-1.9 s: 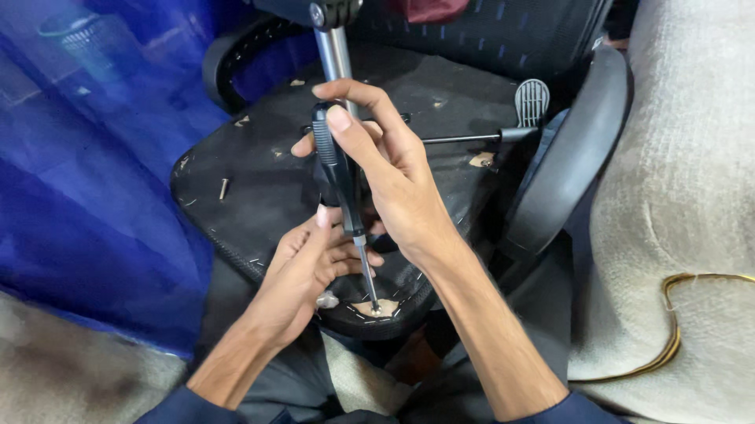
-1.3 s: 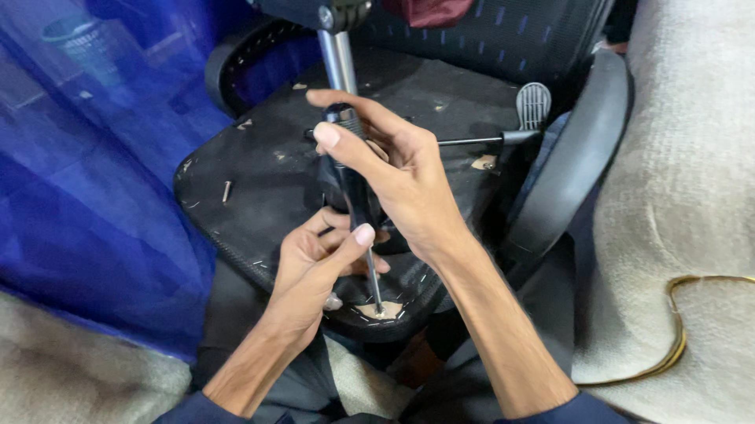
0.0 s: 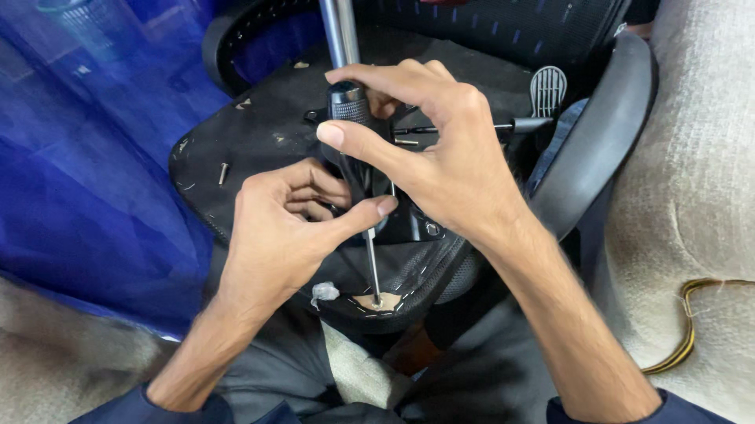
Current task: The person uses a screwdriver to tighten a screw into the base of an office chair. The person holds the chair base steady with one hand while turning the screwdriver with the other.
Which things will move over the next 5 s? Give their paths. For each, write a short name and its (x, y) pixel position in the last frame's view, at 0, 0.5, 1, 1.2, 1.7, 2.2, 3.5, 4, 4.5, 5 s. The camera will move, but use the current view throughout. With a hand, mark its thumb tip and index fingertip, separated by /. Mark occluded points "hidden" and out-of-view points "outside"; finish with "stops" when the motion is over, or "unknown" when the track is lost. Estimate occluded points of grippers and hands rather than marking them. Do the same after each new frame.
black-handled screwdriver: (360, 186) (364, 188) (369, 196) (372, 199) (370, 188) (372, 183) (364, 189) (377, 185) stops
left hand: (381, 208)/(350, 212) (367, 217)/(358, 205) (370, 221)/(371, 202) (383, 225)/(360, 214) (373, 204)/(367, 193) (367, 206)/(380, 186) (379, 203)/(398, 205) (371, 207)/(397, 192) (366, 200)/(383, 200) (379, 227)/(368, 193)
right hand: (333, 138)/(337, 78) (341, 140)/(340, 85) (367, 112)/(333, 80) (346, 150)/(342, 100) (370, 112)/(344, 84) (372, 97)/(352, 68) (369, 113)/(341, 78) (372, 108)/(354, 72) (364, 128)/(356, 63) (361, 128)/(368, 50)

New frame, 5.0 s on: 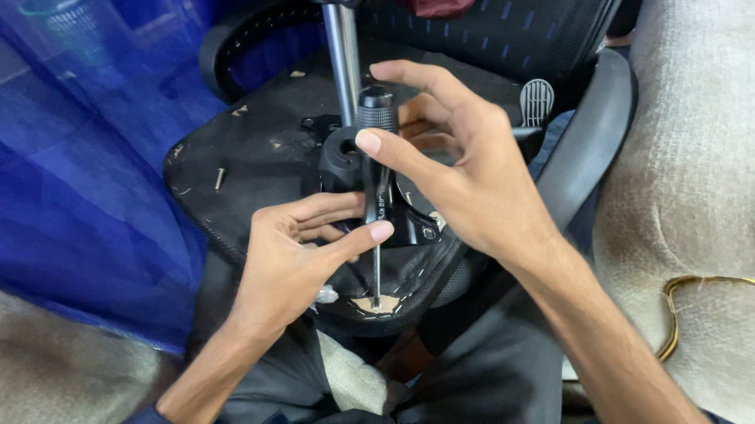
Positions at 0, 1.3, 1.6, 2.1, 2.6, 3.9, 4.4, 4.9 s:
left hand: (376, 235)/(364, 201) (366, 204)/(392, 197) (381, 231)/(376, 204) (377, 208)/(384, 195) (370, 207)/(391, 205) (367, 218)/(381, 214) (358, 215)/(383, 216) (387, 222)/(379, 210)
right hand: (362, 140)/(369, 65) (368, 143)/(377, 97) (364, 141)/(356, 133) (379, 129)/(361, 117) (360, 132)/(354, 101) (366, 145)/(364, 89) (370, 145)/(368, 93) (373, 130)/(372, 85)

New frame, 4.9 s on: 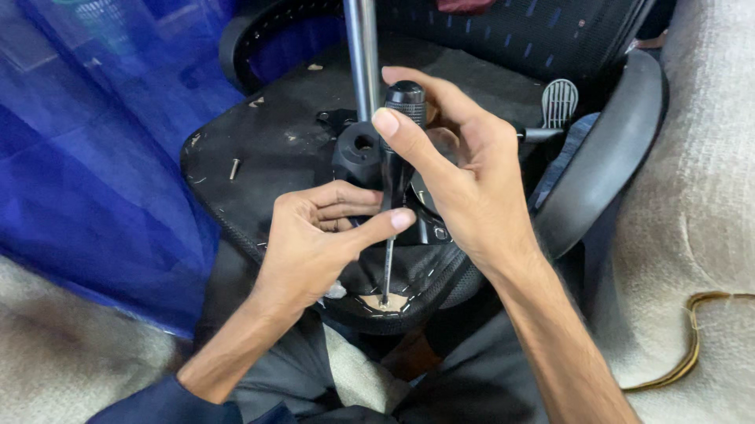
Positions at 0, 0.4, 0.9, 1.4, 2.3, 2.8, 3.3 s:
left hand: (396, 217)/(387, 205) (388, 205)/(395, 198) (381, 210)/(390, 193) (381, 208)/(401, 194) (392, 212)/(394, 206) (398, 204)/(400, 191) (401, 206)/(399, 194)
right hand: (383, 123)/(383, 78) (398, 115)/(369, 97) (394, 115)/(374, 82) (401, 115)/(385, 86) (372, 138)/(378, 87) (364, 144)/(371, 109) (376, 141)/(369, 115)

